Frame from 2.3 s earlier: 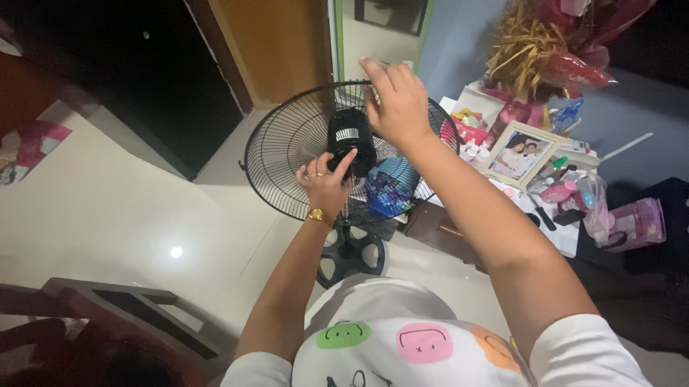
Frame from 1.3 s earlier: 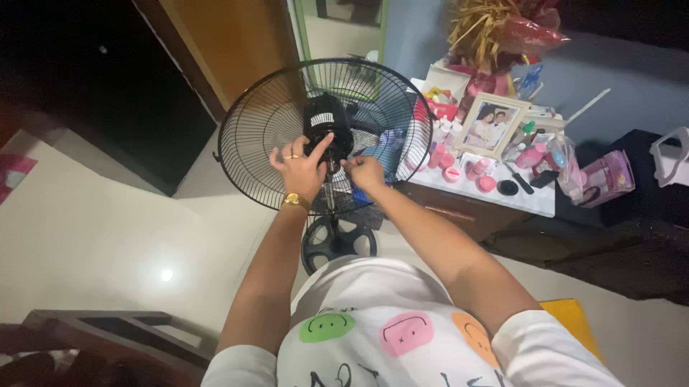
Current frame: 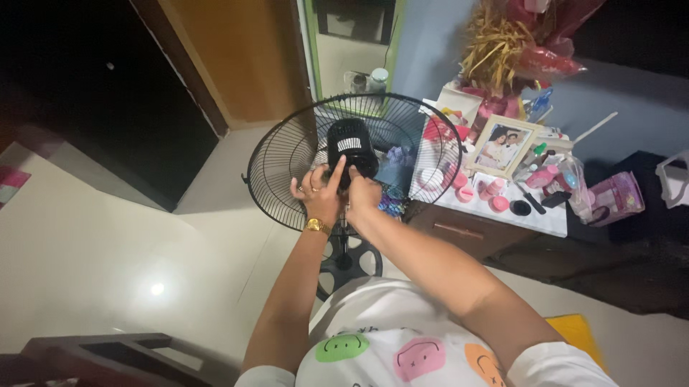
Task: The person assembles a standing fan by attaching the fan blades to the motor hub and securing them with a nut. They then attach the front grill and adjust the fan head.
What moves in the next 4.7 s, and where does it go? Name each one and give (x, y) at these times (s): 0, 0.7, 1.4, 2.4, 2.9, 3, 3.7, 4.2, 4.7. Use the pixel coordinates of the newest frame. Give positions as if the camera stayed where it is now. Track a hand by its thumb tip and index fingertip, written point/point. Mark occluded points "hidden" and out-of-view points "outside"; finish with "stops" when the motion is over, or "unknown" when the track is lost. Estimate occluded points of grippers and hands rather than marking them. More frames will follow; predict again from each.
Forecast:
right hand: (352, 164)/(348, 177) (343, 172)/(371, 171) (352, 166)/(359, 176) (355, 169)/(363, 179) (357, 173)/(355, 177) (354, 171)/(354, 177) (371, 179)/(354, 188) (348, 183)/(375, 181) (344, 180)/(371, 180)

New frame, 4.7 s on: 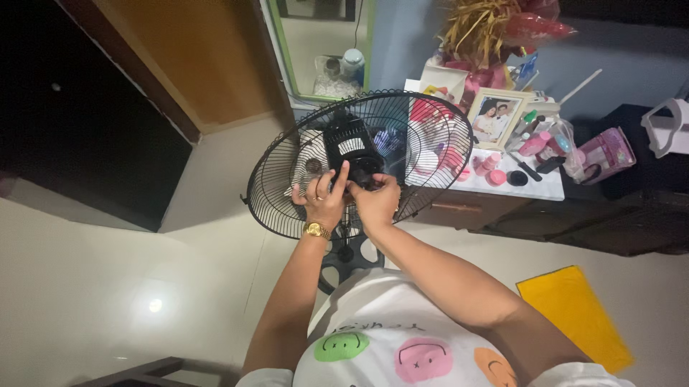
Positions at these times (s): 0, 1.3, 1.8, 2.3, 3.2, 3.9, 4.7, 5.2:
right hand: (348, 182)/(376, 177) (353, 177)/(373, 179) (367, 169)/(370, 183) (352, 187)/(376, 177) (355, 191)/(376, 174) (353, 190)/(378, 176) stops

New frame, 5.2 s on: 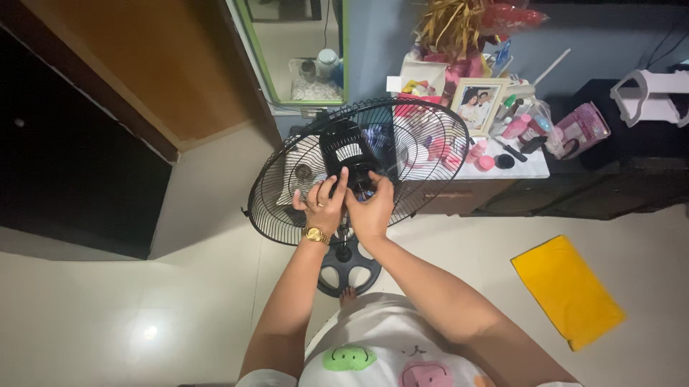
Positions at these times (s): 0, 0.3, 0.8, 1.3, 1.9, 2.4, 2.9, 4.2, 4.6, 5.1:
left hand: (339, 187)/(344, 173) (341, 186)/(345, 174) (345, 191)/(347, 175) (350, 193)/(349, 175) (336, 187)/(346, 172) (347, 192)/(349, 174) (343, 188)/(348, 174) (338, 189)/(349, 172) (343, 192)/(350, 173) (347, 201)/(349, 180)
right hand: (347, 189)/(371, 175) (348, 186)/(375, 179) (364, 174)/(361, 186) (377, 170)/(358, 193) (355, 186)/(376, 180) (362, 181)/(363, 188) (354, 195)/(375, 177) (360, 172)/(368, 181) (364, 172)/(361, 181) (361, 172)/(362, 182)

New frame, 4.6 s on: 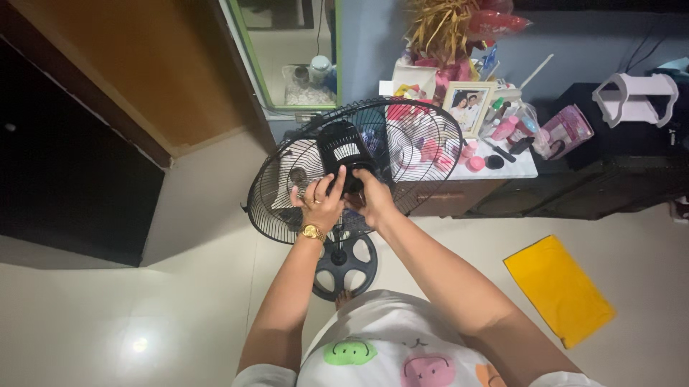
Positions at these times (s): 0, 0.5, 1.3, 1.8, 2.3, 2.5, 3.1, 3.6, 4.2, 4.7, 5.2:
left hand: (336, 192)/(343, 172) (340, 200)/(342, 178) (343, 191)/(359, 165) stops
right hand: (356, 171)/(353, 180) (354, 171)/(354, 181) (360, 175)/(353, 180) (343, 204)/(362, 174) (347, 197)/(360, 173) (348, 197)/(358, 173) (347, 188)/(372, 179) (343, 183)/(367, 185) (343, 190)/(368, 177) (346, 196)/(363, 177) (346, 195)/(363, 176)

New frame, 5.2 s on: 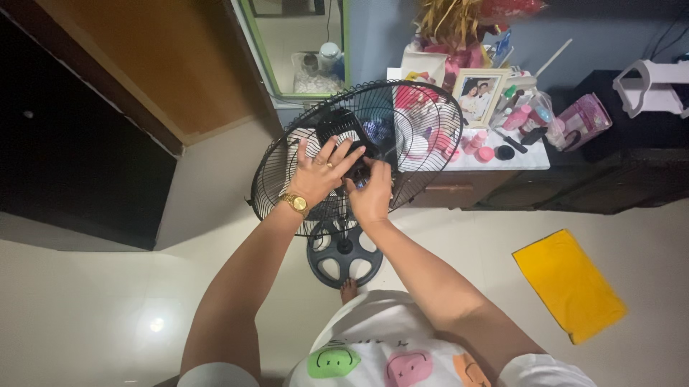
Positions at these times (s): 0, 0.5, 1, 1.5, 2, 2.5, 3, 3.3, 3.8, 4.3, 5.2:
right hand: (348, 181)/(365, 161) (341, 173)/(369, 163) (362, 157)/(352, 158) (358, 162)/(372, 172) (356, 172)/(371, 173) (372, 166)/(386, 174) (376, 160)/(373, 174) (349, 191)/(367, 163) (347, 191)/(368, 160) (355, 178)/(385, 156) (353, 187)/(378, 161)

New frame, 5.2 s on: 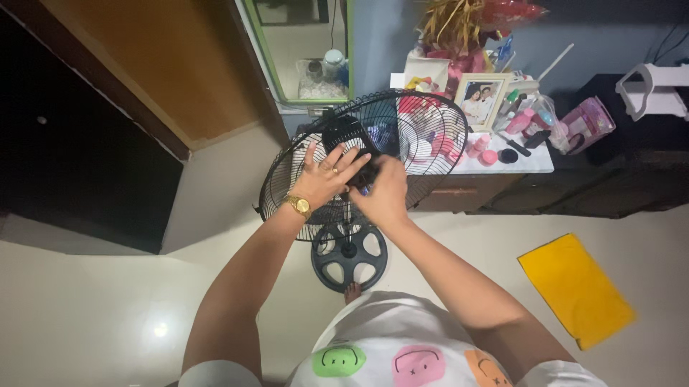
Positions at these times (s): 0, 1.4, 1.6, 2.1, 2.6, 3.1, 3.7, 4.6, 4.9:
black plastic grill lock nut: (366, 176) (363, 178) (363, 178) (364, 179) (356, 177) (355, 175) (355, 177) (357, 172) (352, 174)
right hand: (355, 188)/(379, 162) (377, 162)/(371, 188) (353, 196)/(378, 175) (359, 162)/(358, 176) (341, 195)/(372, 173) (338, 190)/(367, 179) (363, 164)/(344, 187) (343, 176)/(367, 177) (354, 161)/(355, 181)

